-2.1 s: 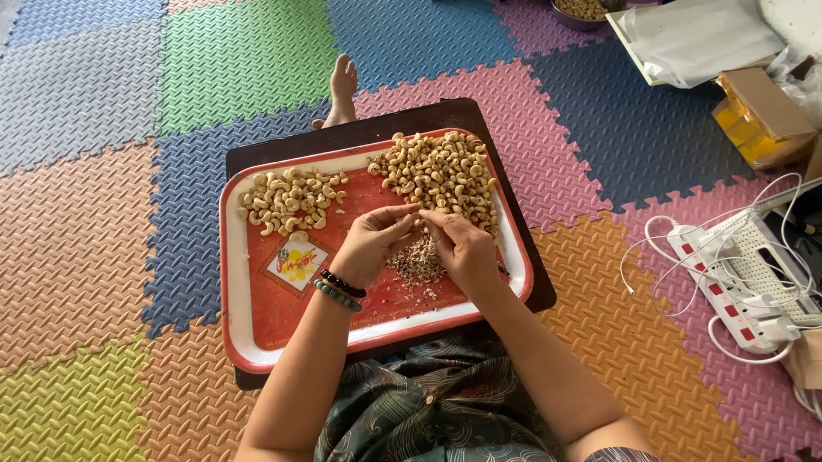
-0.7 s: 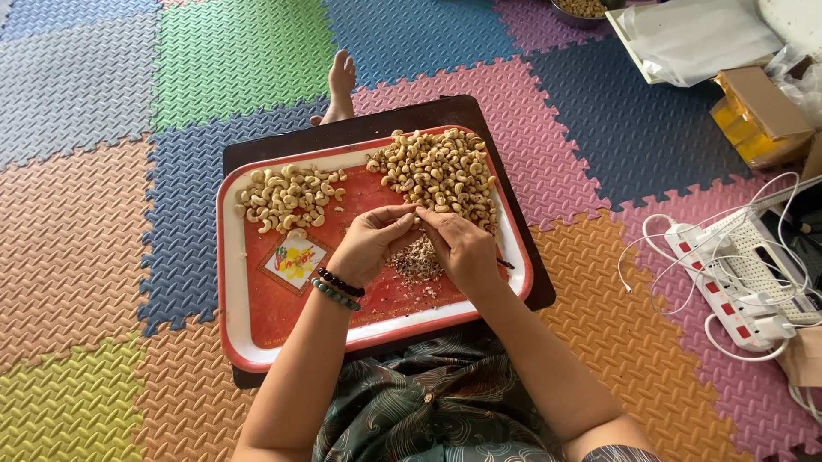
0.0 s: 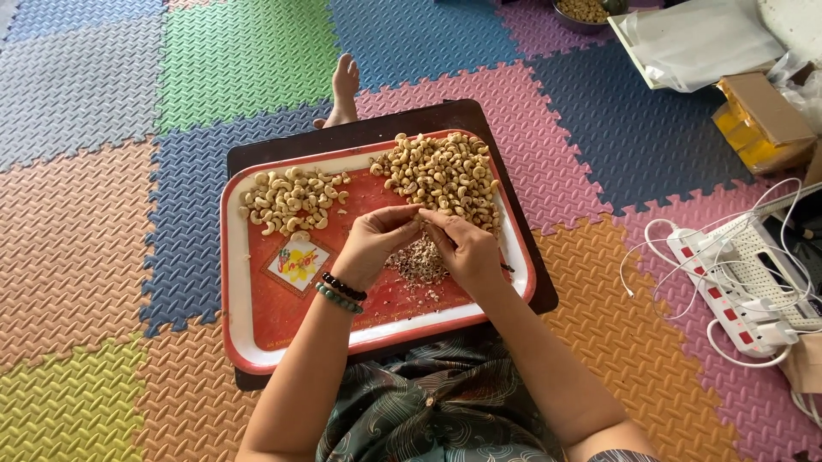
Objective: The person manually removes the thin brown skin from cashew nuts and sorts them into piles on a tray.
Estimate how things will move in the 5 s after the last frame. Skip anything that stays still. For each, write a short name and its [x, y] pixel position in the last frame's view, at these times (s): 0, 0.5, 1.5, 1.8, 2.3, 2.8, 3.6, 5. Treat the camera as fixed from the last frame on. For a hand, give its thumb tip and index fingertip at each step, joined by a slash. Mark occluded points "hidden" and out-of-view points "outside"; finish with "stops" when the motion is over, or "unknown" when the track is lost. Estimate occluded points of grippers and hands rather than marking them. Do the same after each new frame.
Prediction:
left hand: [416, 224]/[415, 208] [417, 225]/[413, 202] [407, 214]/[412, 206] [409, 218]/[411, 206] [416, 225]/[418, 208] [416, 224]/[416, 213] [420, 225]/[415, 206] [368, 192]/[364, 183]
right hand: [428, 228]/[421, 214] [429, 226]/[424, 213] [429, 225]/[423, 215] [427, 228]/[421, 214] [426, 228]/[423, 207] [428, 229]/[423, 215] [429, 227]/[425, 211] [446, 215]/[441, 206]

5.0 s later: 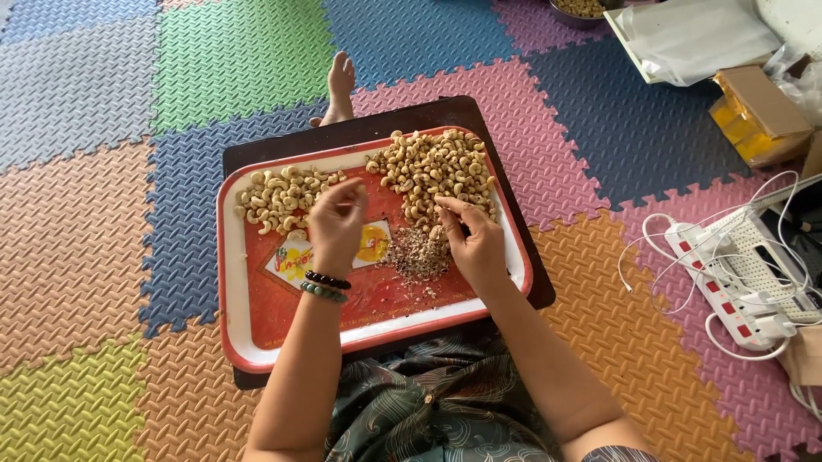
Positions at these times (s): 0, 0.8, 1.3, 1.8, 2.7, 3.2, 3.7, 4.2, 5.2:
left hand: [365, 188]/[362, 180] [407, 222]/[408, 203] [418, 220]/[415, 203] [420, 223]/[417, 205] [414, 217]/[414, 200] [410, 218]/[412, 199] [413, 220]/[413, 203] stops
right hand: [444, 211]/[438, 202] [441, 214]/[436, 204] [425, 220]/[420, 205] [427, 221]/[424, 214] [427, 221]/[423, 206] stops

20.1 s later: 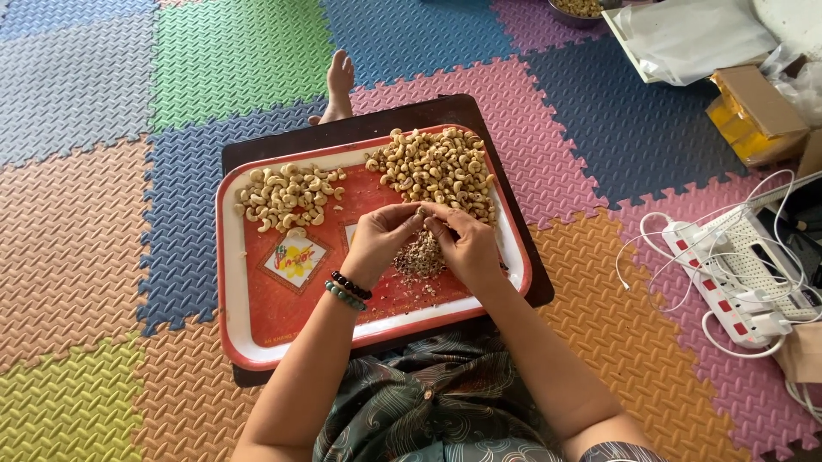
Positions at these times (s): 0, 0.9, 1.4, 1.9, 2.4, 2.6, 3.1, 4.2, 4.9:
left hand: [419, 217]/[418, 205] [418, 215]/[419, 204] [419, 217]/[419, 208] [414, 212]/[418, 198] [409, 212]/[411, 198] [406, 211]/[409, 195] [413, 218]/[411, 196] [411, 214]/[411, 200] [406, 206]/[409, 199]

